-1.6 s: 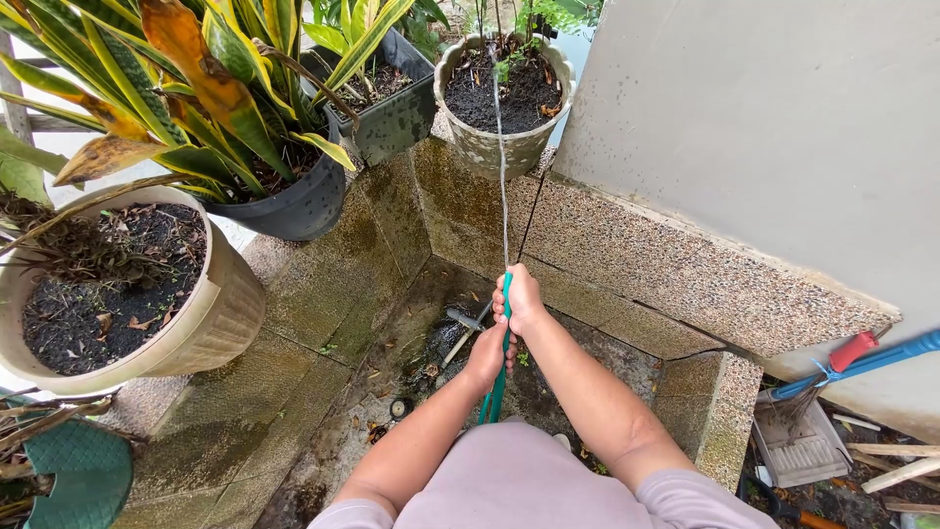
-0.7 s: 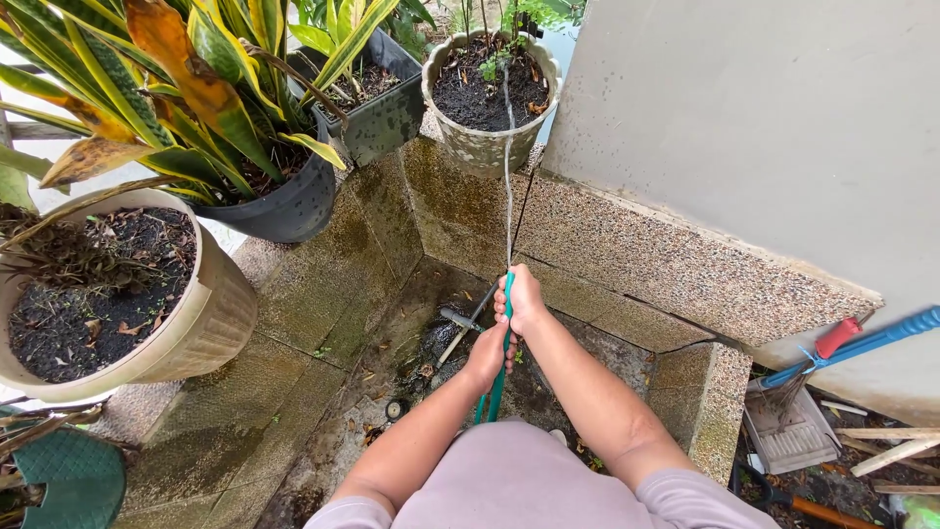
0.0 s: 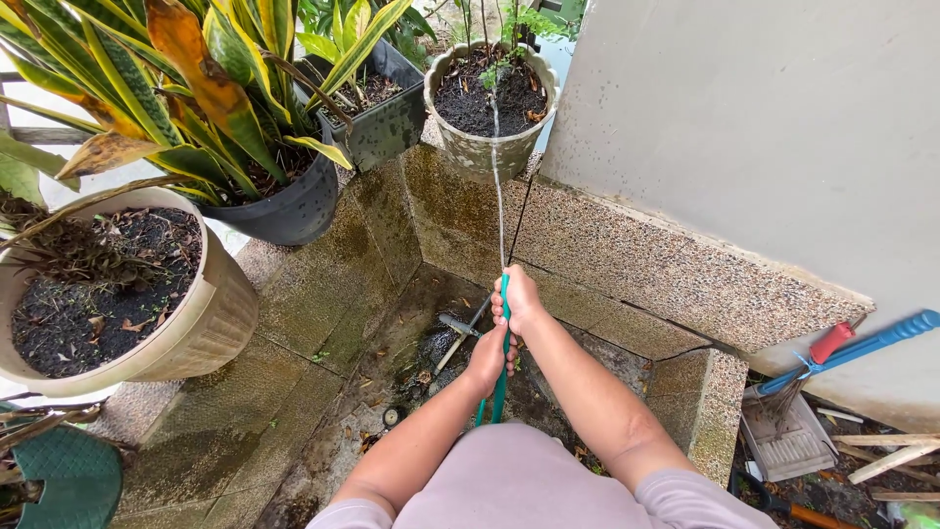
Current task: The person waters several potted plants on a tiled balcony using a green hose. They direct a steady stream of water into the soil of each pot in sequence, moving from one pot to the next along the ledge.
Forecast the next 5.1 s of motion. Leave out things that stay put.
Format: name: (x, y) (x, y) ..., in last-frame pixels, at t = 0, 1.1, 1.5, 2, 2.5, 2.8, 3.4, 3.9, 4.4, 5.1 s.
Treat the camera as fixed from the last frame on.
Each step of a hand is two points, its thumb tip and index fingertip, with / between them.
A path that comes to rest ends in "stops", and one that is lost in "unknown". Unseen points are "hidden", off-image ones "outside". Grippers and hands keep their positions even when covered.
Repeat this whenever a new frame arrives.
green garden hose: (507, 313) (504, 313) (503, 316) (498, 317) (490, 319) (487, 319) (492, 320) (504, 320) (512, 319) (514, 317)
left hand: (503, 318)/(515, 342) (502, 319)/(515, 342) (501, 321)/(515, 344) (496, 323)/(511, 345) (487, 324)/(503, 345) (484, 325)/(499, 346) (487, 326)/(501, 348) (500, 328)/(513, 350) (507, 325)/(519, 350) (510, 323)/(521, 346)
right hand: (505, 266)/(496, 286) (501, 267)/(494, 287) (499, 270)/(492, 290) (490, 272)/(484, 292) (485, 273)/(480, 293) (481, 275)/(474, 295) (487, 276)/(480, 295) (503, 277)/(494, 295) (513, 276)/(504, 293) (519, 273)/(508, 289)

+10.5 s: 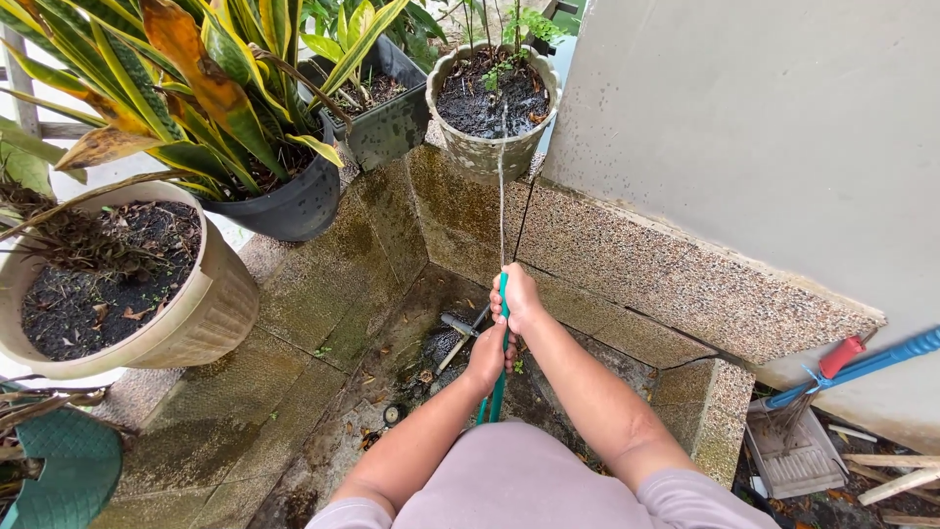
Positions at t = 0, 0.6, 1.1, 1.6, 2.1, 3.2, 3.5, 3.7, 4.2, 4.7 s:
green garden hose: (504, 312) (542, 320) (552, 325) (538, 317) (510, 301) (542, 273) stops
left hand: (501, 316)/(514, 339) (537, 327)/(554, 347) (547, 333)/(563, 353) (533, 322)/(547, 344) (507, 305)/(521, 329) (539, 280)/(553, 300) stops
right hand: (503, 264)/(496, 285) (536, 273)/(530, 295) (546, 279)/(540, 301) (535, 270)/(526, 289) (509, 254)/(500, 274) (539, 228)/(532, 247) (543, 229)/(535, 247) stops

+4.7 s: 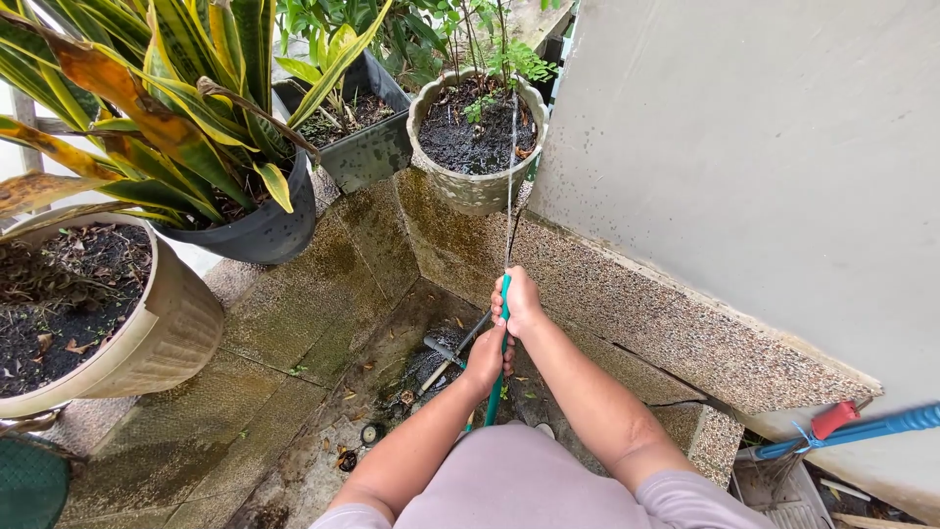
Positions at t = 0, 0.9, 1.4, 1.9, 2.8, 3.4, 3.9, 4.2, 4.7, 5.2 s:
green garden hose: (505, 313) (500, 312) (495, 310) (490, 310) (473, 315) (472, 319) stops
left hand: (501, 318)/(514, 341) (497, 318)/(511, 340) (492, 315)/(506, 337) (487, 316)/(501, 338) (470, 321)/(486, 340) (470, 325)/(486, 345) stops
right hand: (508, 268)/(497, 286) (501, 267)/(492, 285) (494, 263)/(485, 283) (488, 264)/(479, 285) (464, 270)/(459, 291) (463, 274)/(458, 295) stops

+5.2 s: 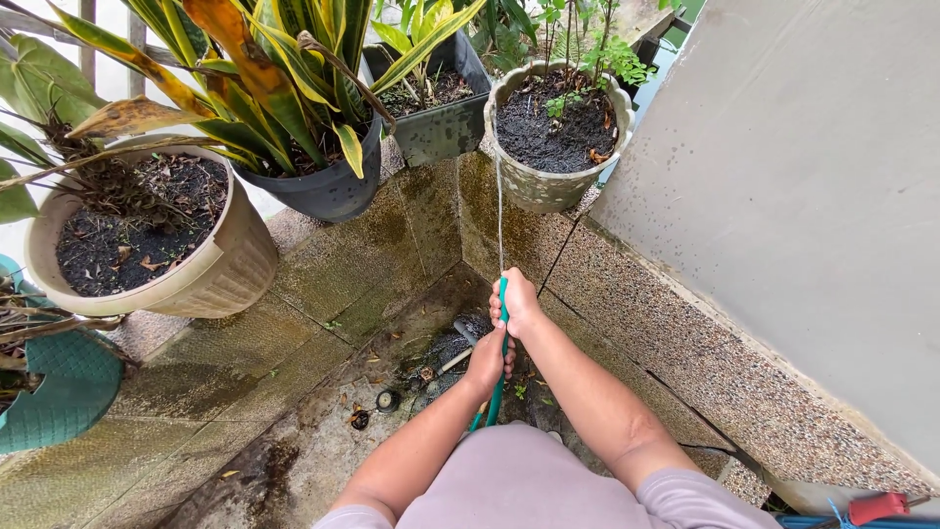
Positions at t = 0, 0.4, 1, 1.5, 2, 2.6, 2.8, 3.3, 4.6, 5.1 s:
green garden hose: (504, 316) (510, 314) (522, 310) (518, 310) (516, 309) (519, 313) (518, 315) (520, 315) (524, 314) (526, 308)
left hand: (500, 321)/(513, 344) (505, 319)/(517, 343) (516, 314)/(524, 338) (513, 314)/(523, 339) (512, 315)/(521, 339) (513, 317)/(522, 342) (513, 318)/(523, 344) (514, 319)/(523, 344) (518, 318)/(524, 343) (521, 312)/(529, 338)
right hand: (503, 270)/(494, 289) (512, 269)/(502, 287) (534, 266)/(519, 281) (527, 266)/(514, 282) (526, 267)/(513, 282) (528, 269)/(515, 285) (527, 270)/(514, 285) (531, 272)/(516, 286) (536, 271)/(522, 285) (539, 264)/(525, 278)

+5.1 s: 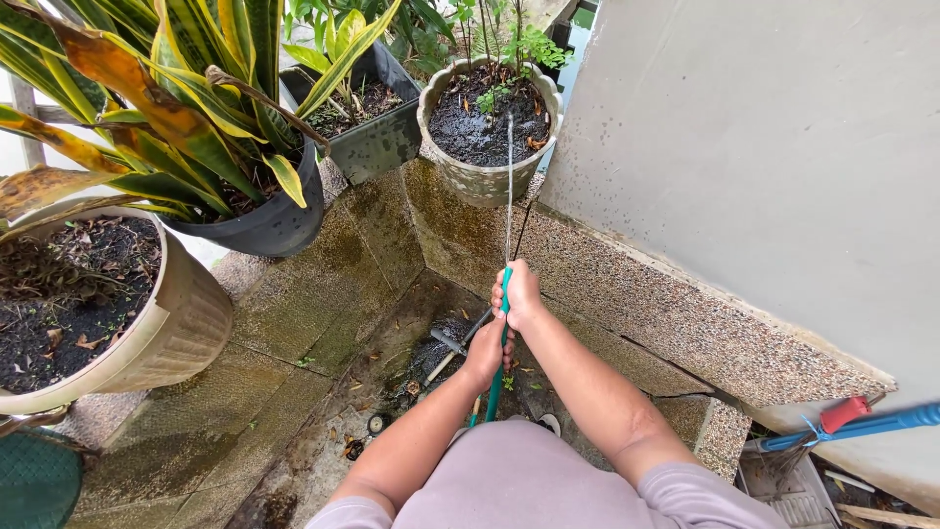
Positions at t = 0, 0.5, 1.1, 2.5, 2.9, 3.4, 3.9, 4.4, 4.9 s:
green garden hose: (505, 307) (507, 305) (515, 306) (482, 301) (486, 299) (498, 299) (509, 298) (505, 302) (471, 303)
left hand: (501, 313)/(514, 336) (503, 310)/(515, 334) (510, 312)/(521, 335) (480, 306)/(496, 327) (484, 307)/(501, 327) (493, 306)/(508, 328) (504, 303)/(514, 327) (502, 309)/(515, 331) (469, 311)/(489, 327)
right hand: (509, 261)/(498, 279) (513, 261)/(502, 277) (521, 262)/(510, 279) (478, 254)/(471, 274) (481, 255)/(473, 274) (499, 254)/(489, 272) (516, 256)/(504, 271) (504, 258)/(495, 276) (455, 259)/(453, 281)

